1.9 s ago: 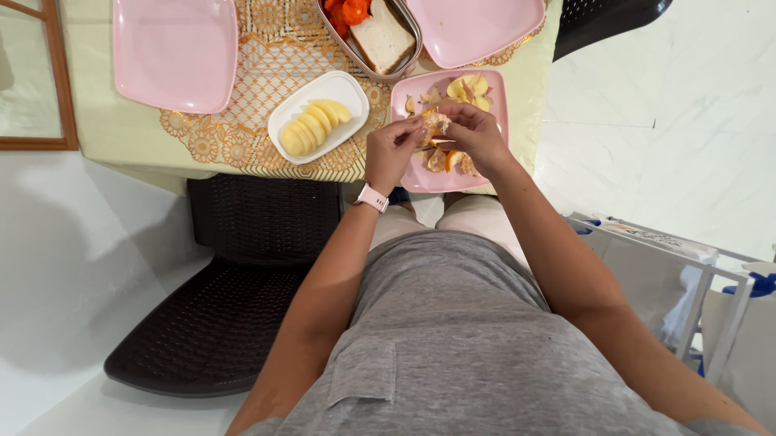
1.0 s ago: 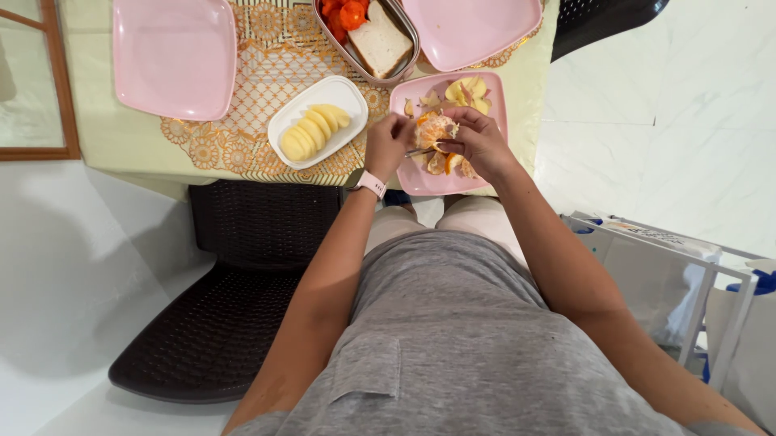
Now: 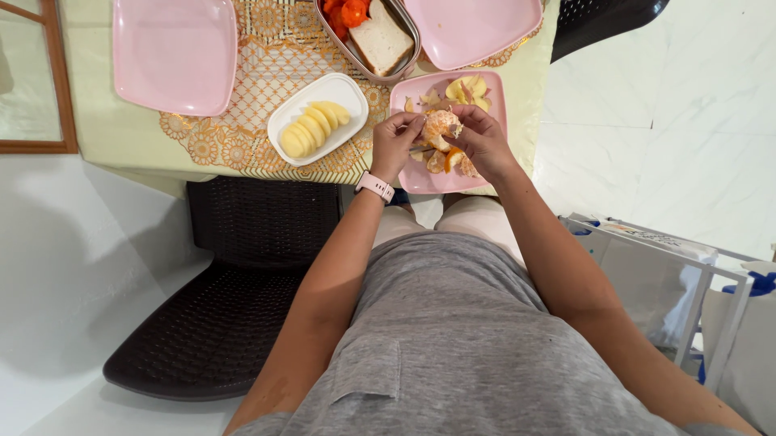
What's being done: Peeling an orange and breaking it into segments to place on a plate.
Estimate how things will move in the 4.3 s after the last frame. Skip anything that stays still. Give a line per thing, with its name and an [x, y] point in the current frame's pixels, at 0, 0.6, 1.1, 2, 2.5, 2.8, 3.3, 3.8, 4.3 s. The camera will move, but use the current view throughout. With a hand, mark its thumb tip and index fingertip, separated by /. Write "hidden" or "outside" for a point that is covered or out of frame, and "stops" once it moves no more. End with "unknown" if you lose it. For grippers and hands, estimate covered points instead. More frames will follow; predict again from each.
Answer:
peeled orange: [441, 126] [438, 132] [440, 133] [451, 138] [455, 142] [458, 145] [465, 151] stops
orange segment: hidden hidden [426, 122] [407, 130] [417, 130] [418, 126] [420, 121] stops
left hand: [422, 120]/[426, 120] [437, 137]/[433, 122] [422, 127]/[428, 118] [405, 137]/[400, 119] [416, 135]/[413, 112] [420, 132]/[410, 116] [416, 129]/[407, 115] [423, 127]/[414, 115] [422, 129]/[417, 107]
right hand: [456, 129]/[453, 112] [436, 149]/[435, 119] [438, 148]/[435, 116] [440, 148]/[457, 127] [429, 133]/[422, 122] [434, 125]/[434, 122] [440, 124]/[438, 118] [441, 125]/[443, 122] [435, 127]/[432, 118]

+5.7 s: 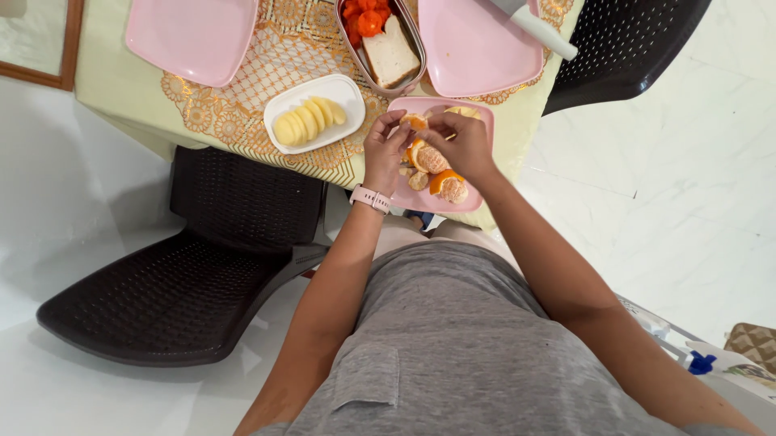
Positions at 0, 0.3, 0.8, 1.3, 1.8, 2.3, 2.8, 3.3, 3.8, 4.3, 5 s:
orange segment: [415, 122] [420, 122] [422, 113] [413, 102] [418, 118] [417, 120] [424, 124] [423, 116] [425, 116] [429, 119] [432, 116]
left hand: [406, 124]/[403, 115] [409, 120]/[403, 116] [413, 119]/[410, 119] [409, 112]/[406, 108] [413, 129]/[414, 112] [419, 129]/[417, 115] [421, 134]/[419, 120] [417, 129]/[414, 119] [416, 121]/[419, 113] [424, 124]/[424, 122] [426, 121]/[423, 115]
right hand: [423, 134]/[428, 126] [431, 119]/[430, 123] [434, 112]/[433, 117] [426, 143]/[433, 143] [437, 124]/[433, 109] [433, 121]/[432, 116] [443, 114]/[445, 118] [432, 121]/[434, 112] [430, 124]/[431, 110] [437, 129]/[438, 116] [438, 124]/[437, 115]

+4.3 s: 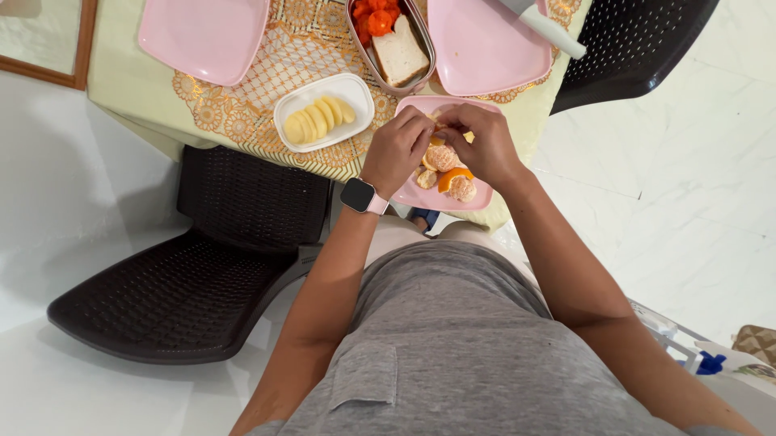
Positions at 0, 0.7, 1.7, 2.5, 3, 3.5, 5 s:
peeled orange: [443, 157] [443, 157] [443, 157] [443, 157] [443, 157] [443, 157] [417, 177]
orange segment: [435, 125] [437, 121] [437, 131] [414, 125] [358, 115] [326, 109] [326, 109]
left hand: [430, 129]/[429, 127] [431, 126]/[428, 120] [436, 128]/[437, 130] [395, 172]/[405, 159] [346, 147]/[343, 147] [375, 159]/[386, 155] [395, 158]/[401, 157]
right hand: [442, 134]/[443, 122] [443, 129]/[443, 120] [442, 138]/[444, 129] [427, 124]/[430, 120] [373, 119]/[376, 119] [436, 152]/[438, 150] [420, 193]/[424, 163]

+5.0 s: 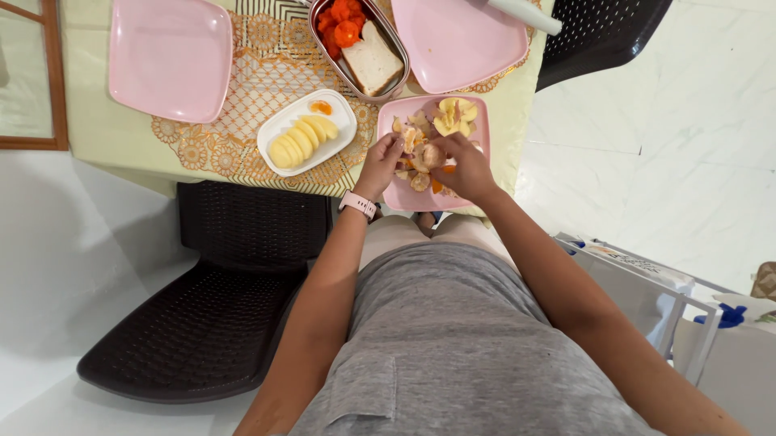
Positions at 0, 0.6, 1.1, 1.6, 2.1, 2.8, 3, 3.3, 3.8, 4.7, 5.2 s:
orange segment: [410, 139] [421, 132] [410, 119] [416, 126] [418, 122] [423, 121] [426, 124] [422, 128] [422, 131] [419, 123] [415, 122]
left hand: [402, 141]/[409, 139] [415, 139]/[419, 130] [406, 124]/[410, 117] [416, 132]/[411, 111] [418, 131]/[411, 116] [424, 127]/[415, 118] [424, 132]/[416, 121] [420, 134]/[415, 120] [417, 135]/[417, 125] [414, 132]/[408, 119] [413, 129]/[408, 119]
right hand: [432, 172]/[433, 142] [432, 127]/[433, 128] [441, 129]/[445, 134] [437, 130]/[435, 119] [432, 127]/[432, 120] [437, 126]/[439, 123] [441, 120]/[442, 120] [427, 130]/[425, 120] [431, 134]/[435, 125] [439, 123]/[445, 119] [423, 128]/[423, 109]

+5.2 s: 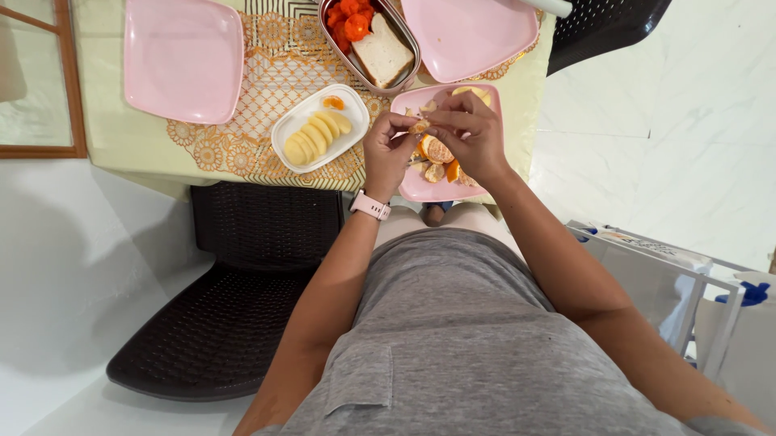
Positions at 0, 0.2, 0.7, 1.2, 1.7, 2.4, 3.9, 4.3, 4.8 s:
orange segment: [420, 126] [421, 127] [432, 125] [425, 128] [428, 128] [428, 127] [433, 132] [439, 127] [438, 128]
left hand: [418, 133]/[413, 123] [426, 136]/[417, 124] [425, 134]/[421, 123] [424, 136]/[418, 131] [427, 137]/[422, 132] [417, 134]/[417, 125] [423, 128]/[419, 125] [414, 138]/[408, 139] [428, 133]/[429, 125]
right hand: [428, 132]/[428, 113] [431, 126]/[432, 119] [445, 115]/[448, 118] [437, 136]/[432, 126] [438, 130]/[440, 127] [446, 134]/[442, 131] [435, 139]/[439, 125] [442, 134]/[446, 121] [436, 136]/[438, 121]

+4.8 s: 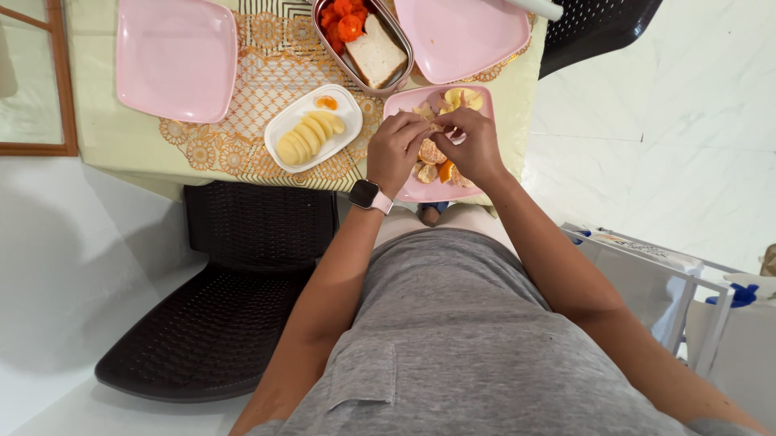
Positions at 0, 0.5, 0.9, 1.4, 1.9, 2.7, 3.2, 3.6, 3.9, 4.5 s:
orange segment: [436, 127] [437, 127] [438, 127] [437, 125] [438, 127] [440, 125] [440, 129] [445, 128] [442, 130] [374, 120]
left hand: [426, 132]/[428, 124] [429, 131]/[429, 123] [427, 139]/[435, 121] [429, 131]/[433, 122] [429, 126]/[428, 121] [431, 133]/[432, 122] [429, 132]/[430, 122] [412, 153]/[405, 153] [402, 164]/[411, 153] [371, 174]/[371, 169]
right hand: [435, 135]/[436, 121] [434, 136]/[438, 126] [435, 137]/[440, 126] [435, 133]/[437, 127] [437, 135]/[439, 126] [441, 132]/[441, 124] [442, 132]/[441, 126] [452, 135]/[452, 123] [450, 135]/[452, 128] [379, 121]/[384, 119]

